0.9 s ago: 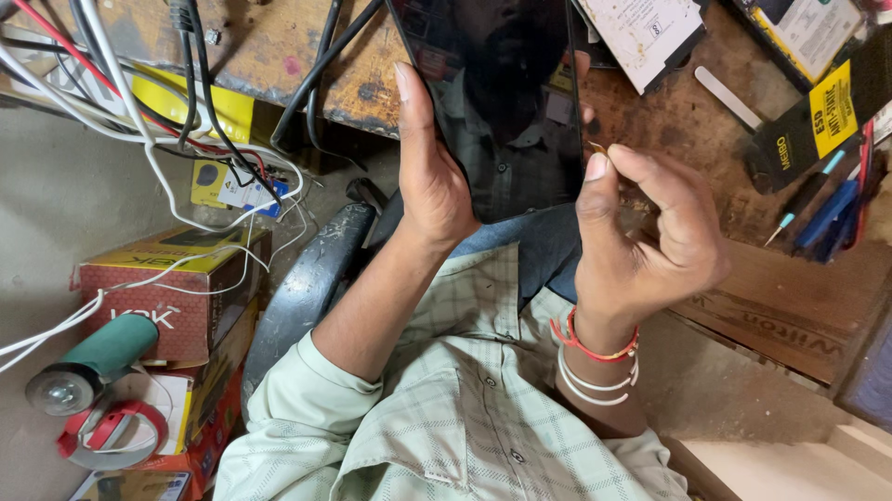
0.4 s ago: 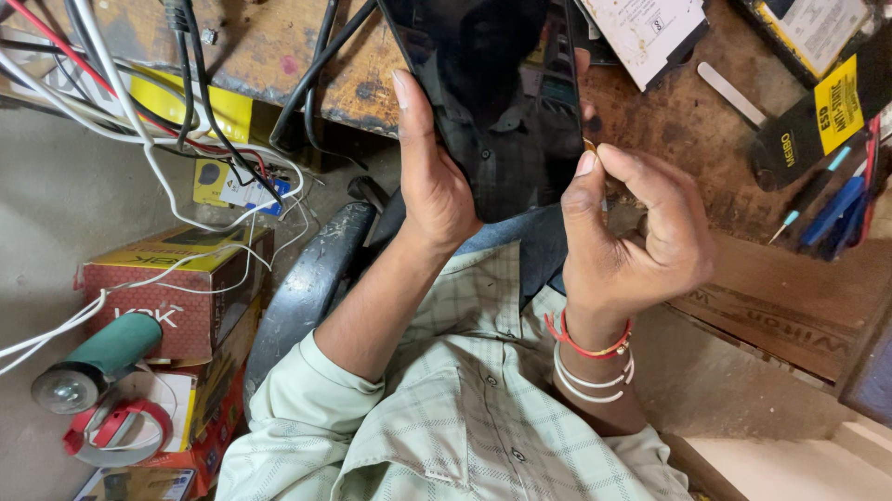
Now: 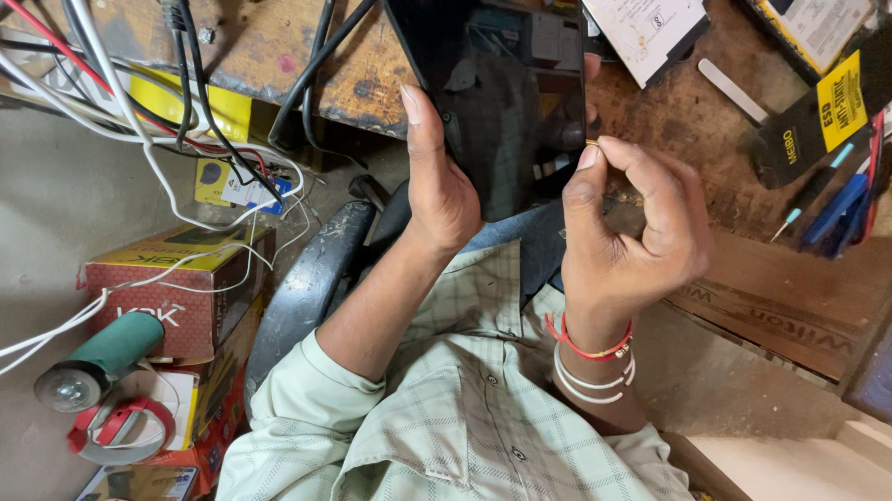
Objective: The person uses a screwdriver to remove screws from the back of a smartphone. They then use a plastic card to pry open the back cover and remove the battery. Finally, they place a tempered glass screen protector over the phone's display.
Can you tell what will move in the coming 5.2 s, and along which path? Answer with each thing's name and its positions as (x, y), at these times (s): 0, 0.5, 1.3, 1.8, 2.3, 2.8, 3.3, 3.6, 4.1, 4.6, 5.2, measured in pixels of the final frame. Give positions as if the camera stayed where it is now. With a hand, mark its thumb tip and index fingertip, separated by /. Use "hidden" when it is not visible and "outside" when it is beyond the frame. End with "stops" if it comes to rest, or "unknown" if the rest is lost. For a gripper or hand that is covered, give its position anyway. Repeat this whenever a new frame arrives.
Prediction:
orange flex cable with white label: (592, 143) (593, 153) (594, 155) (621, 194) (618, 187) (650, 225) (628, 180) (610, 168) (596, 155) (595, 148) (592, 160)
left hand: (397, 96)/(541, 74) (395, 91)/(544, 81) (392, 96)/(547, 83) (395, 83)/(517, 56) (394, 91)/(532, 75) (396, 89)/(541, 74) (389, 86)/(542, 64) (391, 83)/(545, 81) (394, 82)/(541, 76) (403, 100)/(528, 79) (424, 116)/(481, 84)
right hand: (592, 156)/(609, 149) (593, 160)/(615, 159) (589, 161)/(615, 152) (646, 166)/(670, 160) (646, 186)/(696, 171) (664, 209)/(683, 188) (633, 200)/(658, 172) (615, 180)/(641, 158) (598, 165)/(620, 156) (590, 158)/(616, 146) (585, 169)/(610, 156)

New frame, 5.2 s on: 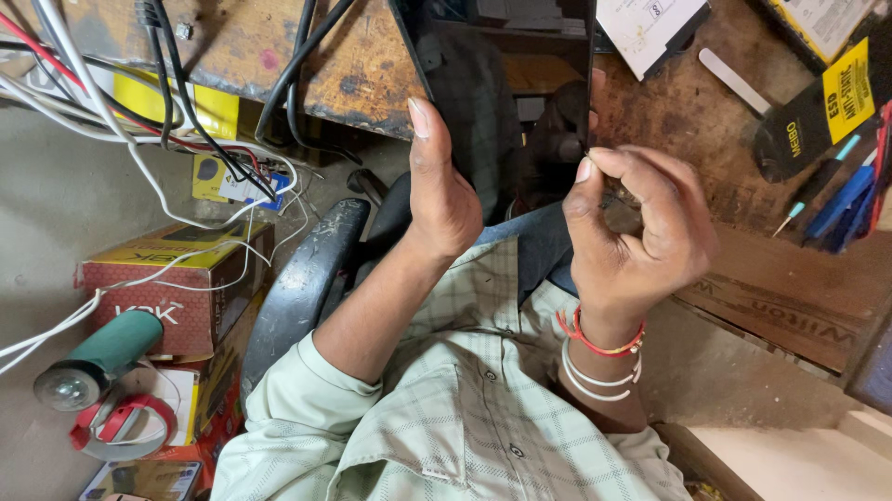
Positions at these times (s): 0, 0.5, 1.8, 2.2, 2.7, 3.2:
black tablet: (505, 86) (502, 85) (487, 82) (476, 79) (513, 79) (685, 231)
orange flex cable with white label: (588, 154) (586, 151) (597, 181) (697, 130) stops
left hand: (416, 111)/(474, 76) (415, 108)/(468, 64) (385, 83)/(512, 61) (372, 66)/(525, 54) (399, 129)/(510, 57) (578, 189)/(629, 99)
right hand: (580, 164)/(606, 151) (584, 160)/(608, 147) (602, 187)/(622, 177) (728, 136)/(768, 101) (623, 185)/(652, 143) (820, 235)/(846, 204)

